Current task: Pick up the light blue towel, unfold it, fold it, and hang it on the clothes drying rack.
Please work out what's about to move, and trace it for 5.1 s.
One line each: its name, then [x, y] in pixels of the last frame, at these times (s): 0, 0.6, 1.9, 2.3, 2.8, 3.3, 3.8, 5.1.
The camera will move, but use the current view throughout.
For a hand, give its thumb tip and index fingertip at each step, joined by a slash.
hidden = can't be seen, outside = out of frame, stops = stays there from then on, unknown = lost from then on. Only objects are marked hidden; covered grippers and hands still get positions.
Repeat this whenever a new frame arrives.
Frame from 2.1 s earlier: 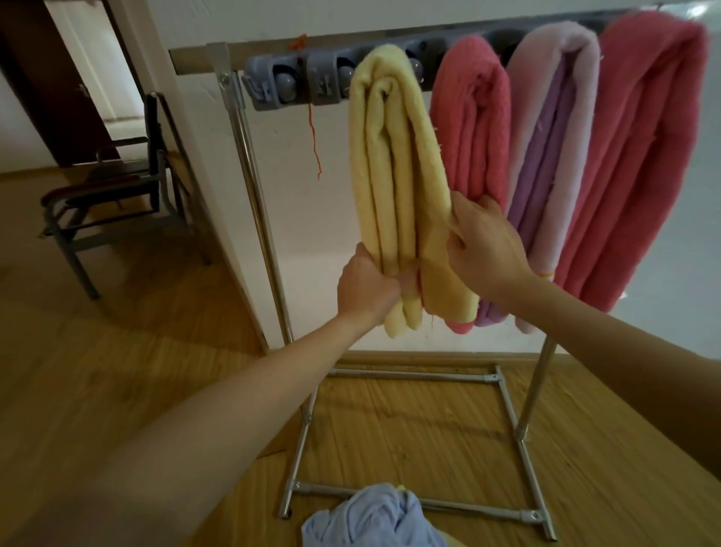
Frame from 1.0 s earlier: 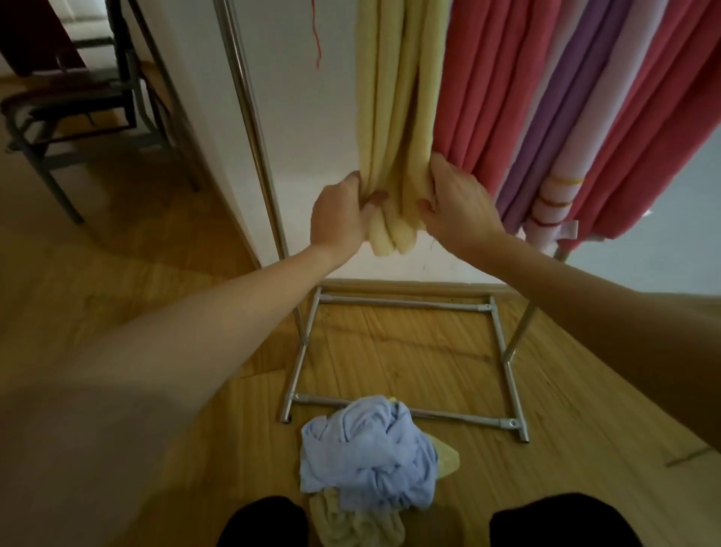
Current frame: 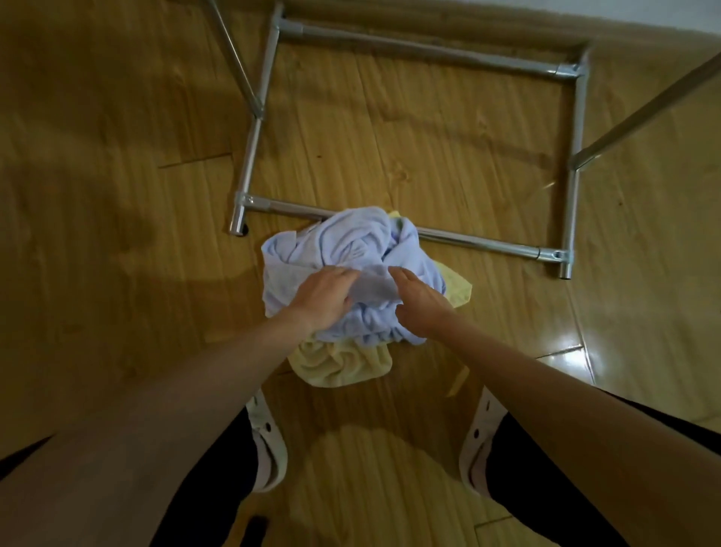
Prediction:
light blue striped towel: [351, 268] [365, 282] hidden hidden hidden hidden hidden hidden
left hand: [353, 294]/[357, 271] [373, 275]/[355, 305] unknown
right hand: [402, 303]/[392, 266] [418, 309]/[414, 300] unknown

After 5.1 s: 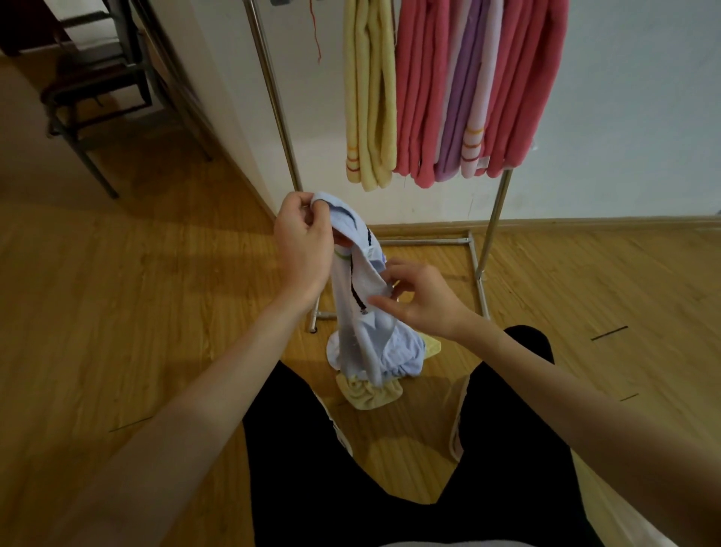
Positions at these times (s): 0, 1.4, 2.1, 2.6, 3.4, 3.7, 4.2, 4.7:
light blue striped towel: [363, 299] [404, 298] [413, 313] [393, 302] [405, 271] [405, 273] [390, 276] [403, 289]
left hand: [318, 196]/[322, 197] [360, 242]/[409, 235] [396, 257]/[396, 260] [408, 195]/[386, 197] [412, 157]/[402, 149] [400, 216]/[363, 129] [383, 317]/[377, 305] [382, 305]/[368, 314]
right hand: [369, 299]/[377, 295] [457, 187]/[447, 175] [430, 197]/[425, 188] [420, 187]/[413, 179] [429, 155]/[423, 132] [421, 158]/[417, 147] [409, 166]/[407, 151] [489, 221]/[501, 207]

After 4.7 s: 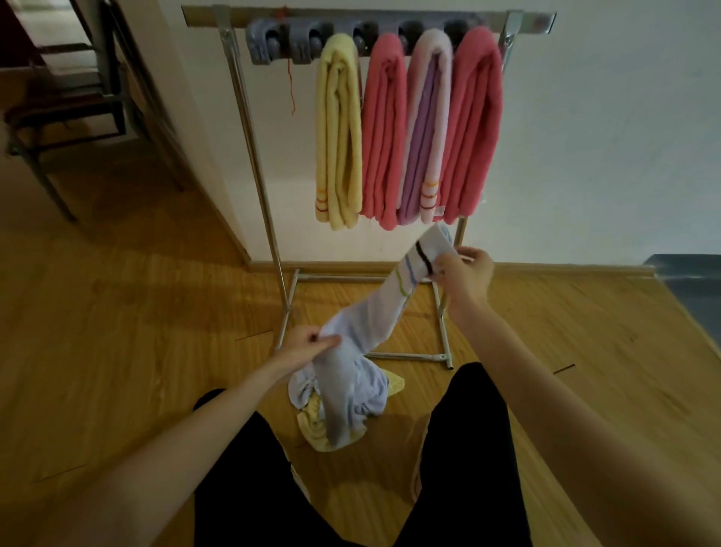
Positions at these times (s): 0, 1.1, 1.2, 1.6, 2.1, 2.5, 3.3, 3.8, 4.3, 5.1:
light blue striped towel: [363, 325] [345, 265] [349, 259] [335, 211] [250, 106] [240, 65] [263, 97] [262, 114] [269, 154] hidden
plain light blue towel: [366, 389] [366, 389] [366, 389] [366, 389] [366, 389] [366, 389] [366, 389] [366, 389] [366, 389] [335, 377]
left hand: [343, 340]/[328, 349] [370, 250]/[352, 255] [366, 247]/[348, 252] [323, 208]/[342, 188] [261, 140]/[283, 131] [232, 49]/[248, 28] [283, 79]/[286, 58] [284, 131]/[261, 114] [283, 211]/[287, 199] [306, 360]/[309, 358]
right hand: [440, 263]/[451, 252] [369, 278]/[356, 273] [371, 275]/[368, 271] [399, 224]/[400, 216] [341, 154]/[315, 151] [295, 55]/[292, 25] [314, 110]/[307, 65] [308, 124]/[309, 74] [311, 183]/[317, 184] [346, 367]/[342, 358]

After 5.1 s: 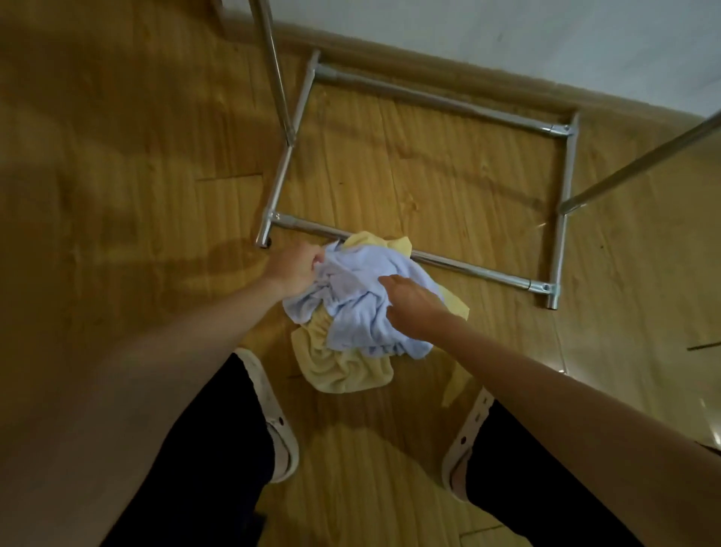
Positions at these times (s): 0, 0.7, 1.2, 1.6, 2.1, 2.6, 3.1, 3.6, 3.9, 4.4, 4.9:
plain light blue towel: [363, 299] [365, 300] [362, 289] [399, 299] [589, 418] hidden hidden hidden outside outside [405, 465]
left hand: [314, 267]/[321, 262] [327, 240]/[325, 250] [358, 230]/[366, 234] unknown
right hand: [389, 301]/[382, 277] [354, 290]/[353, 285] [401, 300]/[395, 294] [566, 399]/[625, 219] unknown

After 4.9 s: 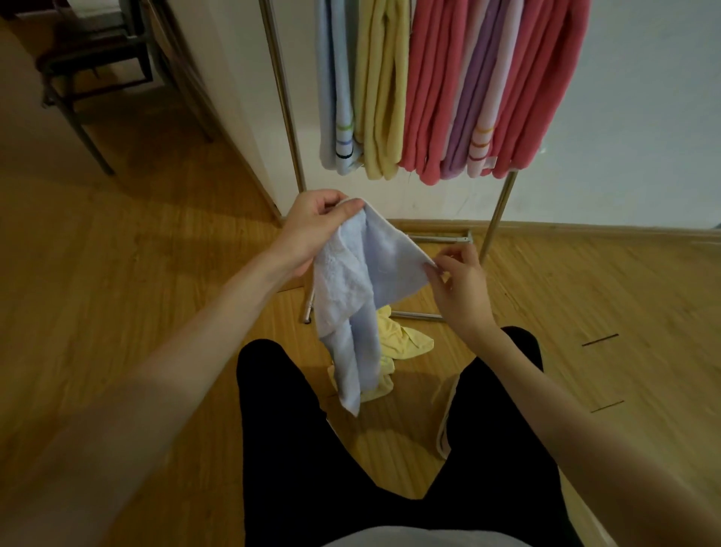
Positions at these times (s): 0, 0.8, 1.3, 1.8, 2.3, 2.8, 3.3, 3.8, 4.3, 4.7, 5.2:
plain light blue towel: [358, 288] [359, 298] [361, 280] [373, 262] [377, 217] [400, 256] [402, 296] [408, 301] [394, 295] [393, 282] [387, 260]
left hand: [362, 199]/[362, 213] [376, 198]/[371, 216] [366, 166]/[368, 179] [343, 145]/[344, 149] [308, 45]/[305, 58] [360, 176]/[411, 141] [369, 246]/[402, 246] [415, 220]/[405, 224] [418, 178]/[396, 182] [422, 155]/[405, 155] [383, 266]/[351, 205]
right hand: [429, 263]/[428, 267] [385, 273]/[356, 264] [382, 274]/[392, 279] [433, 214]/[429, 217] [468, 106]/[464, 93] [468, 126]/[479, 93] [448, 172]/[449, 142] [463, 189]/[450, 177] [434, 187]/[440, 164] [429, 162]/[445, 124] [415, 159]/[423, 123]

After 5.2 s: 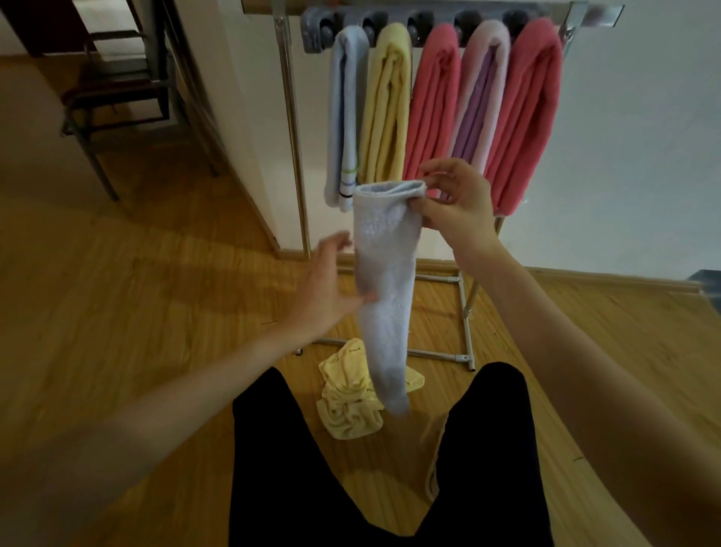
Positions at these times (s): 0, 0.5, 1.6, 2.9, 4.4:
plain light blue towel: [386, 288] [410, 284] [363, 306] [345, 70] [353, 93]
left hand: [382, 294]/[355, 238] [397, 333]/[386, 336] [398, 269]/[386, 281] [304, 72]/[321, 33] [332, 79]/[322, 51]
right hand: [414, 201]/[422, 172] [466, 187]/[483, 166] [390, 309]/[371, 295] [407, 62]/[375, 57] [368, 118]/[358, 91]

